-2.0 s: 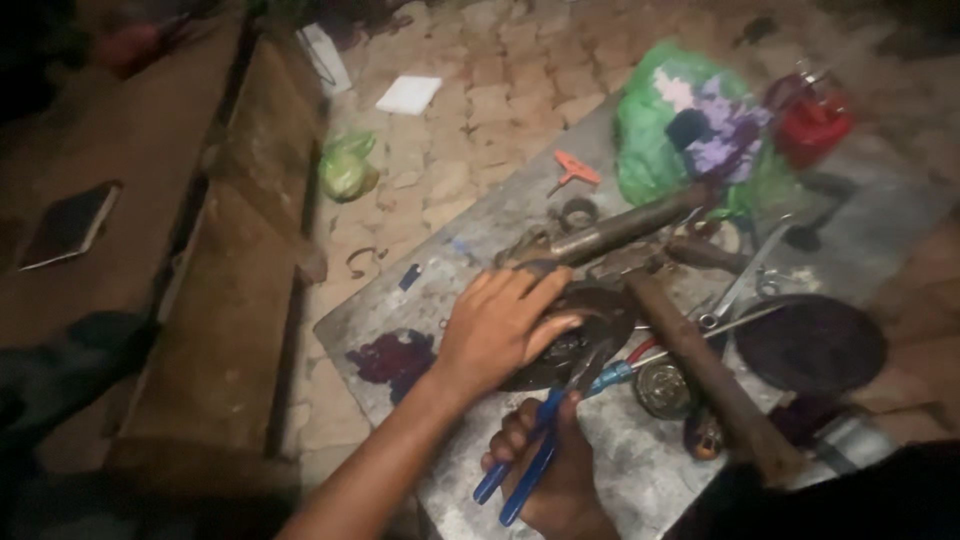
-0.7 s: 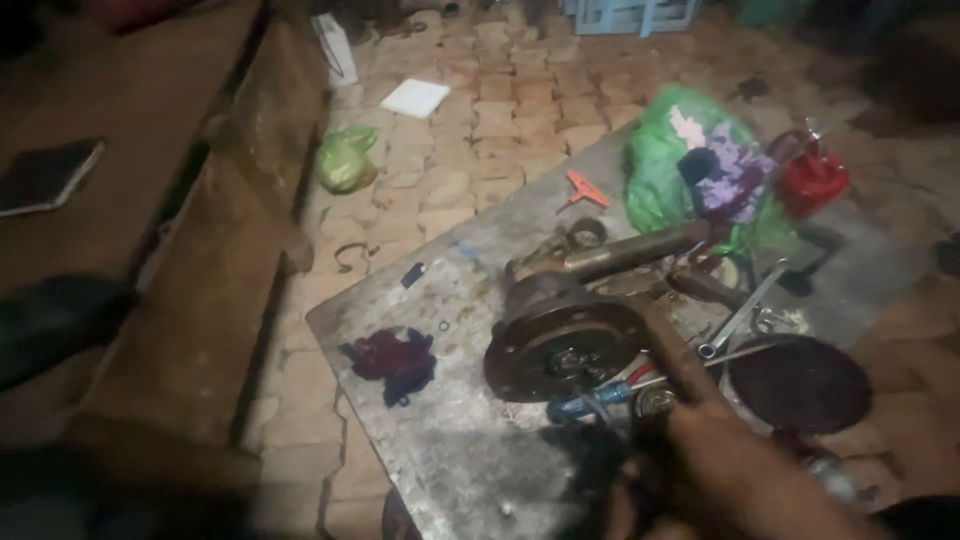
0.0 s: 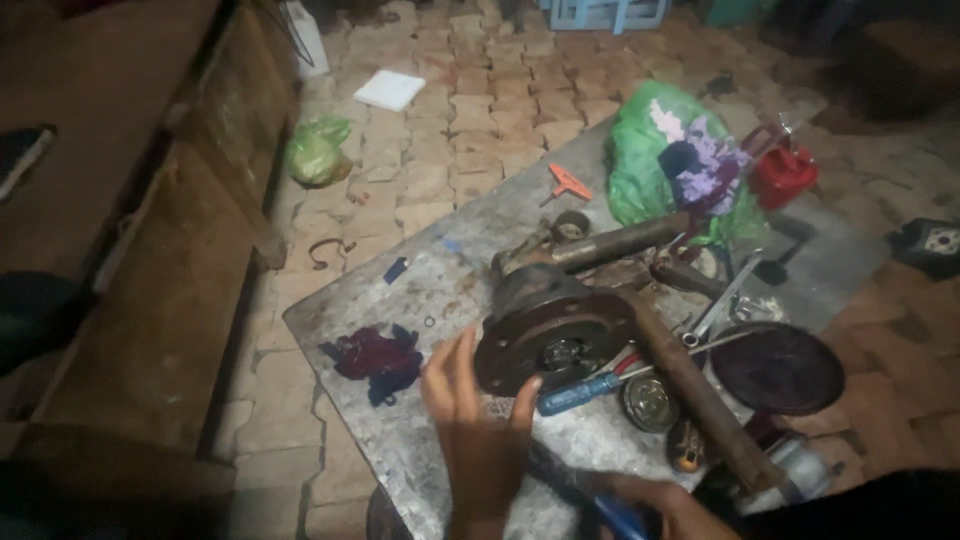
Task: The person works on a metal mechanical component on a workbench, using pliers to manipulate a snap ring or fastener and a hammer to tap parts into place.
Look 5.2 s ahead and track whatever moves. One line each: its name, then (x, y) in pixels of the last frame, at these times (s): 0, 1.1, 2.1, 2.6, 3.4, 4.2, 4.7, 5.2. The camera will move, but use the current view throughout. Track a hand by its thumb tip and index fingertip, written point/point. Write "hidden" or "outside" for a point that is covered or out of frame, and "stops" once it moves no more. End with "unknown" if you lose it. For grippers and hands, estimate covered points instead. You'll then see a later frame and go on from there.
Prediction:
blue-handled pliers: (585, 495) (584, 489) (615, 502) (615, 499) (621, 450) (561, 411) (560, 416) (559, 404)
left hand: (532, 387)/(474, 339) (493, 354)/(494, 345) (504, 359)/(505, 349) (504, 360)/(502, 349) (510, 390)/(486, 356) (550, 441)/(546, 402) (554, 435)/(553, 395) (545, 420)/(543, 393)
right hand: (622, 517)/(611, 462) (590, 496)/(582, 458) (626, 497)/(632, 451) (640, 494)/(645, 452) (605, 486)/(598, 428) (578, 419)/(543, 402) (550, 433)/(519, 420) (546, 401)/(524, 384)

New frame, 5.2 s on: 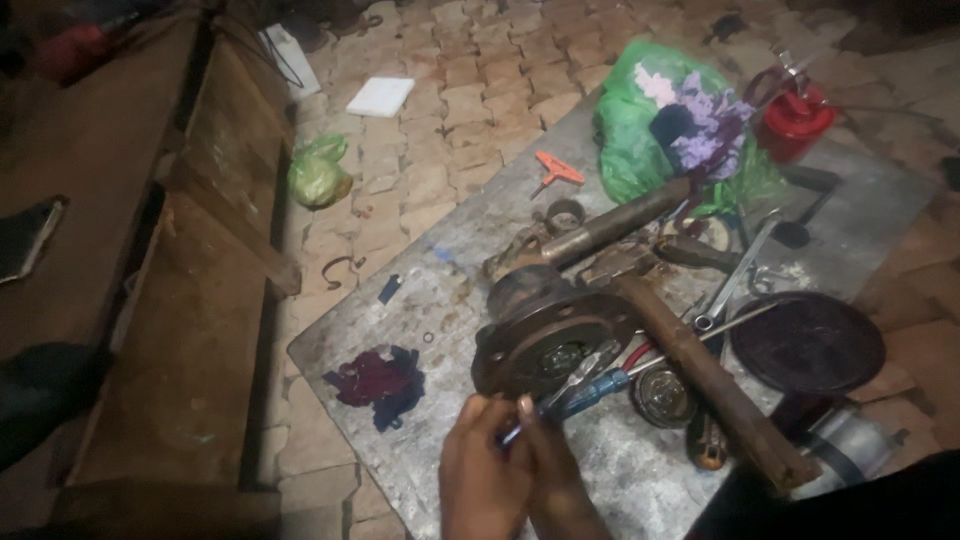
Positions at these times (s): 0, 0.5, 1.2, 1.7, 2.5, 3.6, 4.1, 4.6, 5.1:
blue-handled pliers: (545, 408) (551, 416) (579, 427) (584, 443) (613, 343) hidden hidden hidden hidden
rusty metal flanged hub with shaft: (546, 309) (557, 309) (561, 309) (558, 306) (544, 306) (516, 306) (517, 306) (524, 314) (525, 318)
left hand: (524, 429)/(521, 401) (594, 344)/(540, 288) (607, 331)/(557, 309) (602, 324)/(554, 308) (567, 312)/(538, 309) (500, 328)/(498, 297) (491, 326)/(496, 291) (502, 326)/(501, 298) (522, 329)/(502, 301)
right hand: (532, 406)/(513, 387) (498, 417)/(500, 415) (549, 467)/(553, 420) (588, 461)/(581, 447) (650, 366)/(687, 346) (530, 405)/(545, 377) (532, 403)/(545, 373) (536, 385)/(568, 338) (630, 309)/(668, 279)

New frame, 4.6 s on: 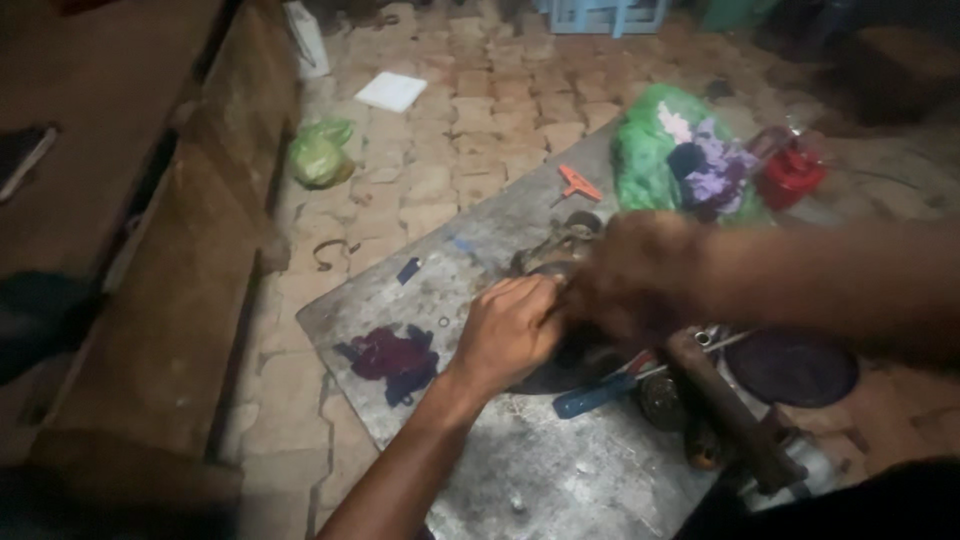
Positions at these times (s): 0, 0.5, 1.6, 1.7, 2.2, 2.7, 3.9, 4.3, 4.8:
blue-handled pliers: hidden hidden (734, 408) (720, 401) (699, 409) (686, 407) (719, 393) (733, 363) (712, 371)
rusty metal flanged hub with shaft: (567, 305) (568, 309) (587, 302) (581, 305) (581, 305) (589, 302) (586, 305) (587, 305) (577, 305)
left hand: (558, 310)/(561, 284) (580, 313)/(559, 288) (658, 365)/(639, 358) (687, 387)/(660, 364) (666, 402)/(657, 406) (605, 301)/(576, 299) (599, 298)/(567, 301) (600, 315)/(565, 287) (716, 390)/(709, 373)
right hand: (595, 364)/(622, 326) (679, 306)/(714, 284) (770, 444)/(768, 458) (768, 440)/(762, 443) (758, 455)/(771, 449) (754, 462)/(747, 442) (780, 416)/(759, 394) (785, 384)/(747, 371) (757, 408)/(708, 370)

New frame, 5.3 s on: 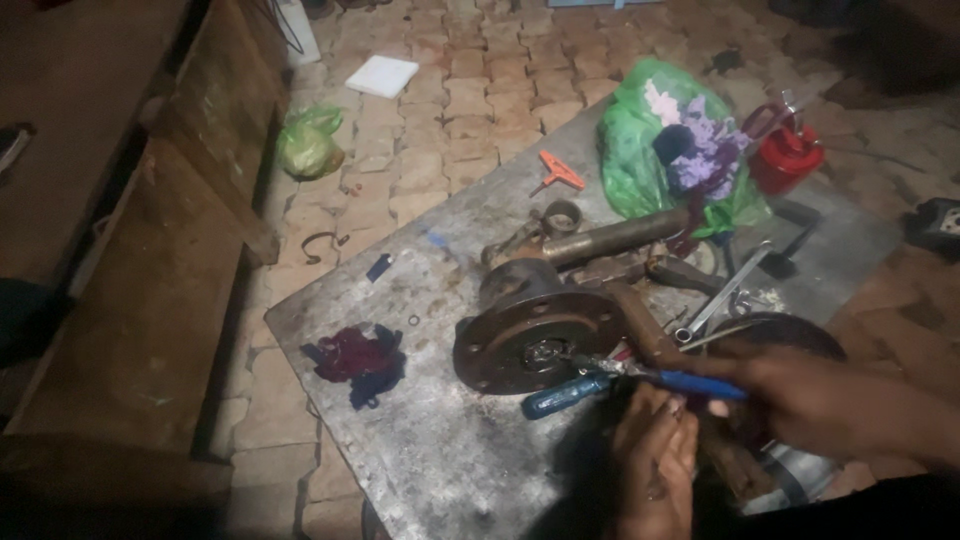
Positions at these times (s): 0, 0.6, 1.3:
blue-handled pliers: (667, 381) (677, 376) (693, 369)
left hand: (664, 405)/(674, 389) (686, 405)/(681, 374) (690, 411)/(675, 379)
right hand: (730, 417)/(669, 367) (745, 401)/(679, 369) (762, 406)/(706, 365)

